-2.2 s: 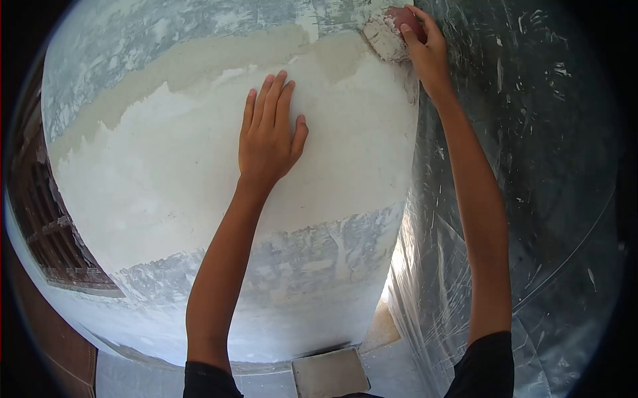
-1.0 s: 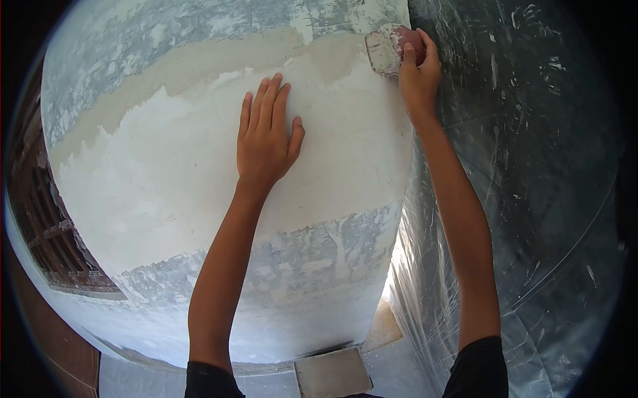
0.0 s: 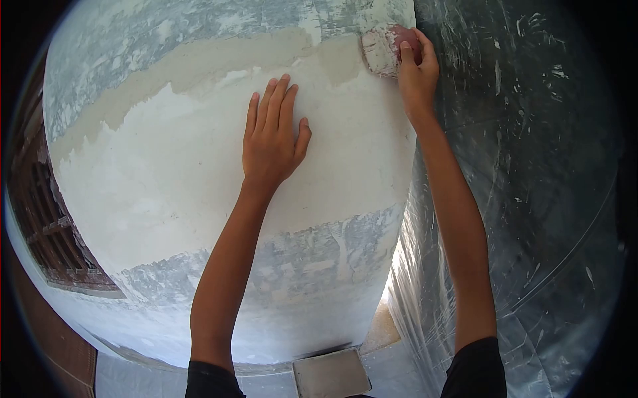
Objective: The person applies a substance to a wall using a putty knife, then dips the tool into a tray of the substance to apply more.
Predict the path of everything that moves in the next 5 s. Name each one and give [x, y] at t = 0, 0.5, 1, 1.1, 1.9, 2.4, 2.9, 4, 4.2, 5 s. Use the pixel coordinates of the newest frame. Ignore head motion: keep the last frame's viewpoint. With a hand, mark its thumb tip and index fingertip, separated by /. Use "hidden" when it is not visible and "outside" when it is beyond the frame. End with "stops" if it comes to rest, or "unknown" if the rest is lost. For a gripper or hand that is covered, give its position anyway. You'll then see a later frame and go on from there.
red plastic putty scraper: [389, 50] [416, 52] [386, 50] [388, 49] [399, 55] [409, 60] [412, 51] [403, 65] [409, 65] [394, 61]
right hand: [406, 45]/[413, 32] [429, 50]/[442, 37] [400, 43]/[408, 26] [401, 42]/[408, 25] [413, 49]/[420, 36] [424, 57]/[433, 48] [428, 49]/[435, 40] [423, 62]/[430, 53] [427, 62]/[434, 53] [417, 56]/[425, 44]

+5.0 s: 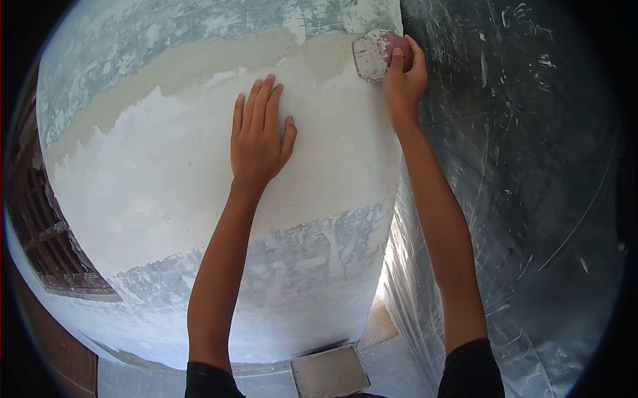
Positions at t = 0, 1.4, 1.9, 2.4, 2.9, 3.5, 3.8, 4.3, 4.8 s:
red plastic putty scraper: [380, 56] [406, 83] [380, 178] [330, 313] [330, 379] [322, 392] stops
right hand: [402, 50]/[411, 39] [421, 79]/[426, 69] [396, 171]/[395, 164] [339, 309]/[341, 302] [334, 376]/[335, 372] [327, 391]/[322, 388] [326, 392]/[320, 390] [326, 387]/[320, 387] [321, 385]/[317, 385]

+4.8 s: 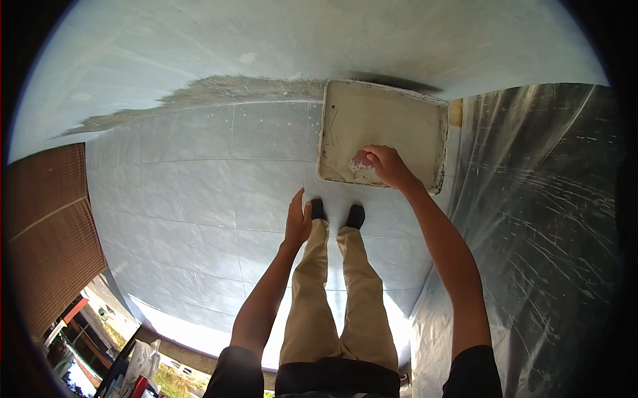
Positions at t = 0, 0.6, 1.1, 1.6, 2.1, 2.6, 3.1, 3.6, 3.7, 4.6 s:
red plastic putty scraper: [363, 162] [355, 158] [418, 143] hidden hidden hidden hidden hidden hidden hidden
left hand: [308, 202]/[302, 188] [301, 218]/[296, 206] [288, 191]/[283, 169] unknown
right hand: [369, 155]/[362, 150] [360, 148]/[356, 146] [447, 124]/[422, 109] unknown

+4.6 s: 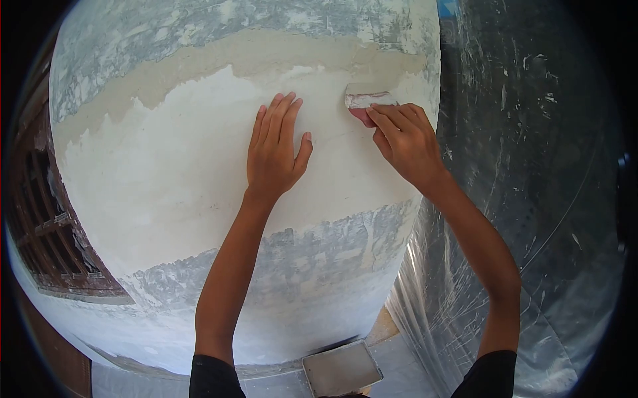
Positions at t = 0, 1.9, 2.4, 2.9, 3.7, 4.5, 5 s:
red plastic putty scraper: [368, 105] [398, 57] [409, 53] [414, 58] [396, 61] [407, 67] [411, 64]
right hand: [379, 126]/[374, 111] [413, 50]/[420, 38] [424, 48]/[430, 39] [421, 52]/[428, 42] [414, 55]/[422, 44] [424, 63]/[431, 52] [421, 58]/[429, 46]

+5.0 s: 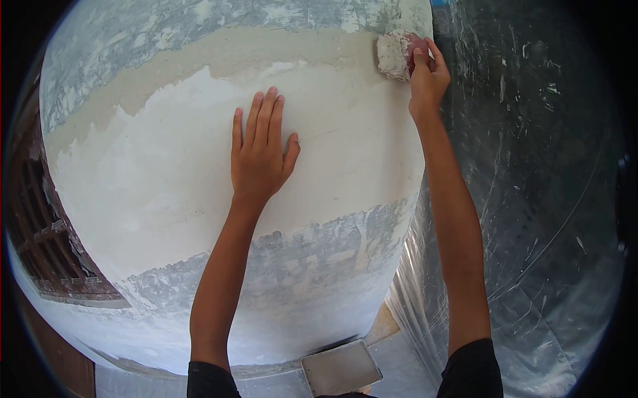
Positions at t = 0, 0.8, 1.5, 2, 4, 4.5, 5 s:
red plastic putty scraper: [402, 56] [382, 42] [376, 48] [398, 49] [378, 54] [391, 53] [389, 59]
right hand: [412, 48]/[420, 36] [395, 34]/[401, 20] [397, 40]/[405, 28] [411, 40]/[420, 29] [400, 45]/[407, 32] [403, 44]/[410, 31] [402, 51]/[408, 37]

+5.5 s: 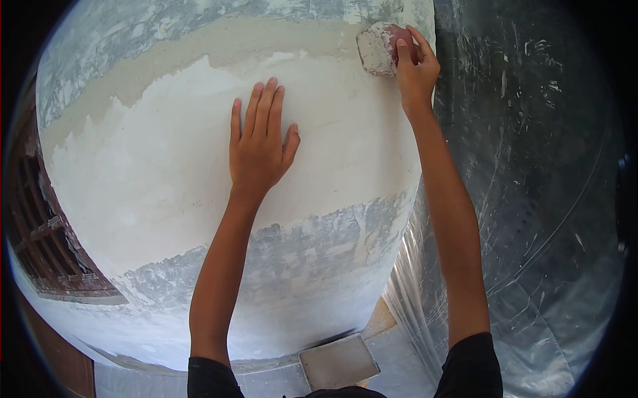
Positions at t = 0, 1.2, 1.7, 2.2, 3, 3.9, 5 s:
red plastic putty scraper: [385, 49] [412, 55] [382, 47] [392, 46] [373, 41] [390, 36] [416, 51]
right hand: [403, 43]/[410, 30] [424, 48]/[432, 40] [396, 41]/[399, 27] [401, 40]/[406, 26] [395, 32]/[400, 18] [404, 29]/[412, 19] [428, 46]/[435, 37]

